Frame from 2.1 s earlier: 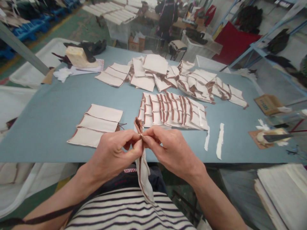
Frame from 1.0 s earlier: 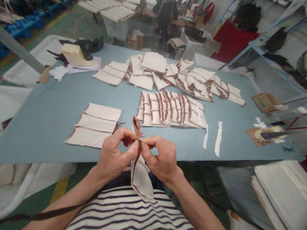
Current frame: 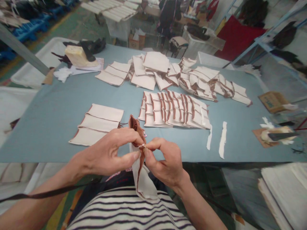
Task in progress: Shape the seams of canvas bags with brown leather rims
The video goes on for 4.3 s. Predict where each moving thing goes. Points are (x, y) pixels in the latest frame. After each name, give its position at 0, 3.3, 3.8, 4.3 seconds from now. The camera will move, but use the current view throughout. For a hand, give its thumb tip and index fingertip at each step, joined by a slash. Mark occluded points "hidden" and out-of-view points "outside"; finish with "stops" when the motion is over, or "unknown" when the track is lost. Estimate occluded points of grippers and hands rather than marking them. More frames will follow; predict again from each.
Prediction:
canvas bag with brown leather rim: (141, 165) hidden hidden (155, 113)
white cloth strip: (204, 115) (201, 109) (202, 108) (173, 103)
right hand: (146, 146)/(143, 154) (201, 105)/(203, 105) (201, 101)/(202, 102) (178, 98)/(176, 101)

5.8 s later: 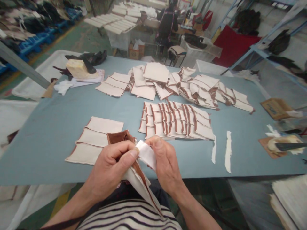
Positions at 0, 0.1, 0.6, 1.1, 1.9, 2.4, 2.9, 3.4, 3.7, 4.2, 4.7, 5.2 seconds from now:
canvas bag with brown leather rim: (136, 172) (136, 174) (136, 178) (121, 171) (118, 170) (120, 173) (108, 159) (115, 167) (115, 166) (122, 174) (122, 186) (137, 198)
white cloth strip: (147, 154) (147, 156) (148, 165) (139, 185) (134, 163) (135, 160) (133, 164) (132, 186) (130, 192) (133, 180) (133, 190) (133, 214)
left hand: (140, 149)/(136, 165) (139, 151)/(135, 167) (136, 163)/(138, 149) (125, 164)/(127, 175) (125, 159)/(132, 165) (124, 158)/(131, 162) (123, 161)/(125, 166) (118, 165)/(119, 173) (118, 166)/(116, 175) (123, 161)/(121, 165) (121, 168)/(119, 176) (122, 180)/(125, 185)
right hand: (151, 136)/(146, 156) (146, 141)/(145, 156) (148, 150)/(150, 157) (134, 167)/(138, 176) (128, 157)/(135, 166) (129, 154)/(134, 163) (125, 157)/(132, 165) (110, 169)/(128, 169) (109, 171)/(130, 167) (123, 157)/(135, 166) (143, 145)/(137, 149) (126, 181)/(143, 179)

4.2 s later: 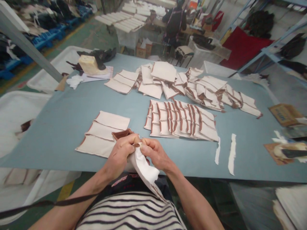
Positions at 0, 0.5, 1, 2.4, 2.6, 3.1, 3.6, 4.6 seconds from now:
canvas bag with brown leather rim: (135, 161) (138, 169) (153, 179) (139, 182) (139, 180) (158, 180) (157, 187) (144, 183)
white cloth strip: (146, 167) (148, 174) (150, 192) (149, 196) (146, 196) (148, 203) (144, 209) (117, 204)
left hand: (136, 149)/(134, 153) (138, 154)/(135, 160) (140, 162)/(142, 168) (139, 160)/(127, 176) (140, 160)/(128, 173) (150, 164)/(133, 183) (153, 173)/(130, 182) (108, 155)/(95, 178)
right hand: (138, 145)/(146, 156) (158, 135)/(150, 140) (143, 165)/(158, 165) (155, 166)/(152, 174) (153, 165)/(151, 174) (152, 170)/(156, 180) (153, 175)/(150, 183) (162, 164)/(161, 169)

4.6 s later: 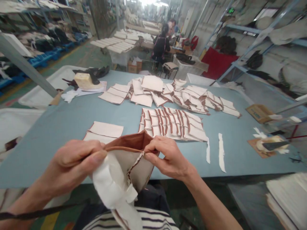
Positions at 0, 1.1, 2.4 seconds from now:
canvas bag with brown leather rim: (132, 167) (137, 196) (131, 197)
left hand: (102, 146)/(91, 166) (141, 163)/(135, 170) (133, 160)/(129, 162)
right hand: (146, 151)/(147, 157) (146, 157)/(149, 163) (138, 157)/(143, 160)

